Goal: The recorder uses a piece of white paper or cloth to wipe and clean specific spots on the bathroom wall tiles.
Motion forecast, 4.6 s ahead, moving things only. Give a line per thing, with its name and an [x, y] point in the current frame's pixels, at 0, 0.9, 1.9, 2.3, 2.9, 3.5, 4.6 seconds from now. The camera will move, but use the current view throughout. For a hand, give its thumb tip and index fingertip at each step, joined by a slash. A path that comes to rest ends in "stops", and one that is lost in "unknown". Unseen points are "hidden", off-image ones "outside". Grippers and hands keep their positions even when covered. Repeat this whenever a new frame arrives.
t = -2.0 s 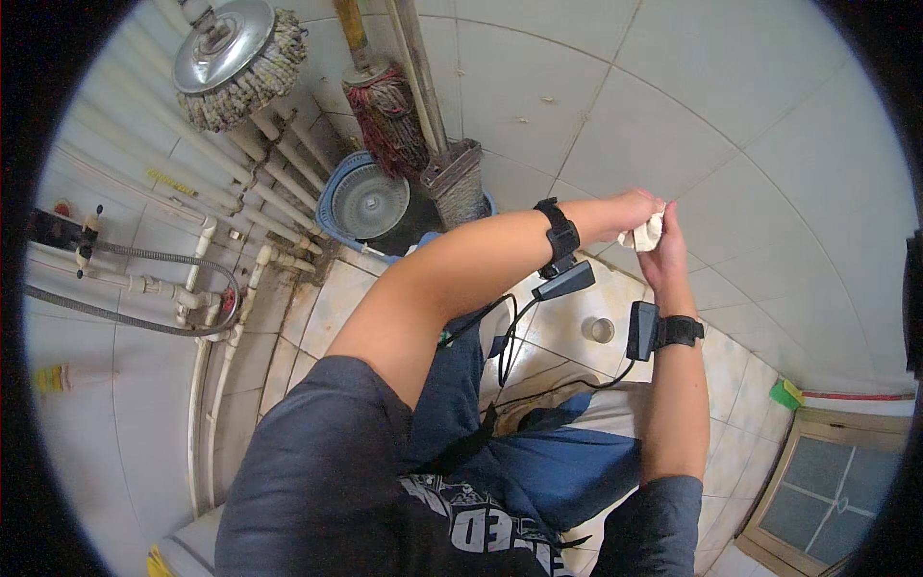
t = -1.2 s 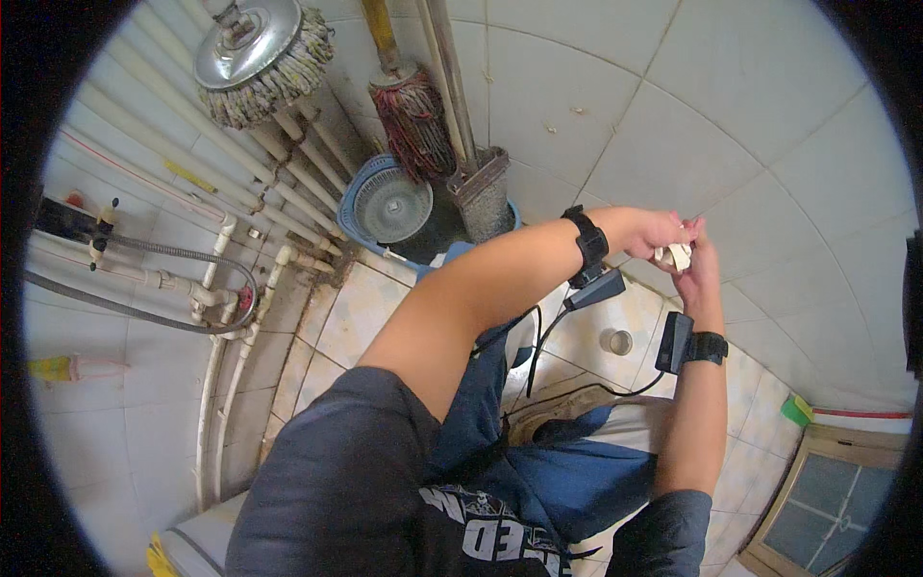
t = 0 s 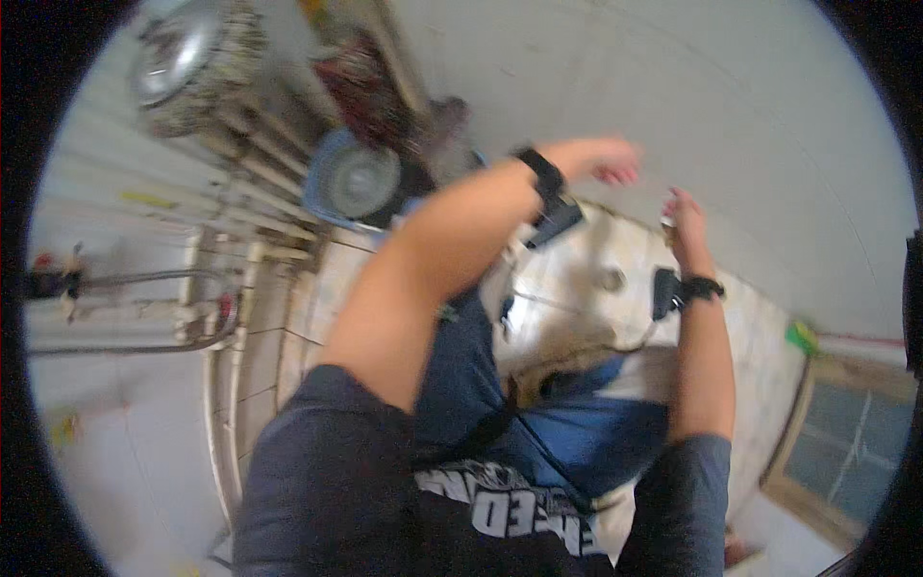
crumpled white tissue: [668, 221] [622, 288] [613, 292] [616, 291] [621, 292] [614, 293] hidden
left hand: [639, 157]/[637, 174] [625, 163]/[613, 180] [626, 163]/[616, 178] unknown
right hand: [672, 201]/[671, 195] [622, 290]/[628, 288] [616, 290]/[623, 289] [618, 287]/[622, 284] [623, 287]/[625, 287] [618, 285]/[622, 293] [607, 278]/[616, 284]

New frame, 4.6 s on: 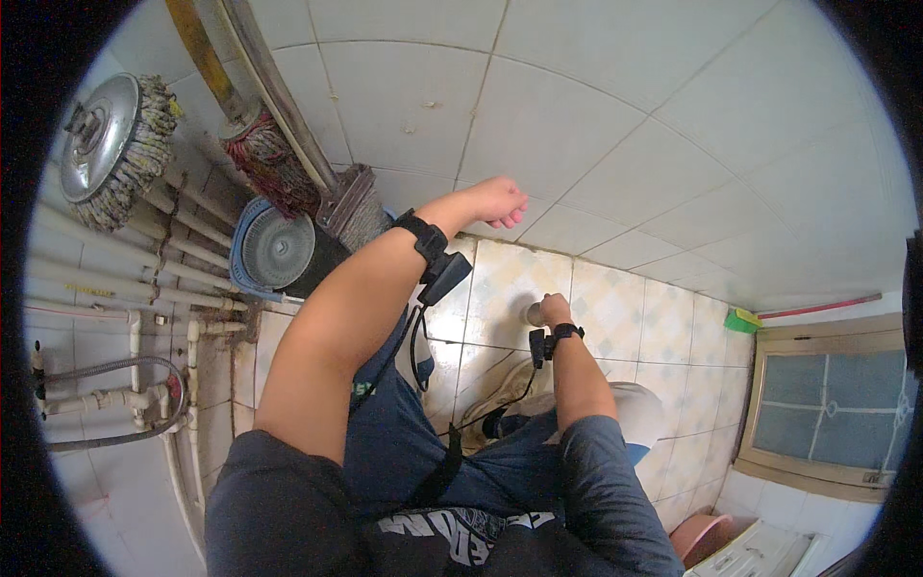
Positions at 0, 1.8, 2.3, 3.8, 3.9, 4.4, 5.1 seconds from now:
crumpled white tissue: hidden [453, 98] [460, 123] [442, 92] [454, 117] [431, 92] [426, 91]
left hand: [526, 198]/[521, 211] [463, 105]/[449, 90] [467, 131]/[459, 118] [455, 99]/[445, 92] [458, 118]/[448, 110] [436, 88]/[423, 81] [440, 93]/[425, 85]
right hand: [535, 301]/[545, 305] [520, 190]/[507, 199] [526, 188]/[512, 198] [521, 193]/[508, 200] stops

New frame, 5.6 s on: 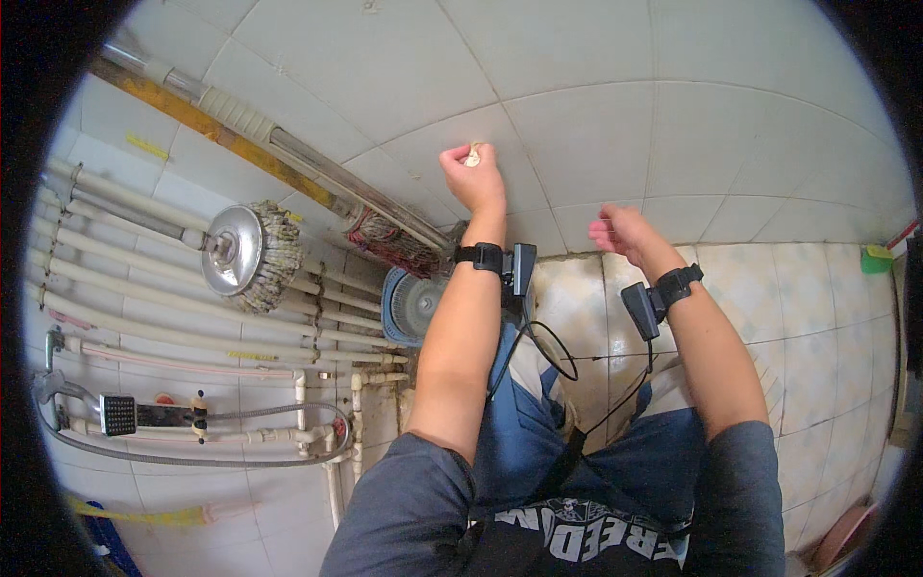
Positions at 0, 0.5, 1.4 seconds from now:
crumpled white tissue: [472, 156] [449, 177] [478, 169]
left hand: [484, 144]/[468, 151] [462, 166]/[448, 171] [490, 159]/[476, 163]

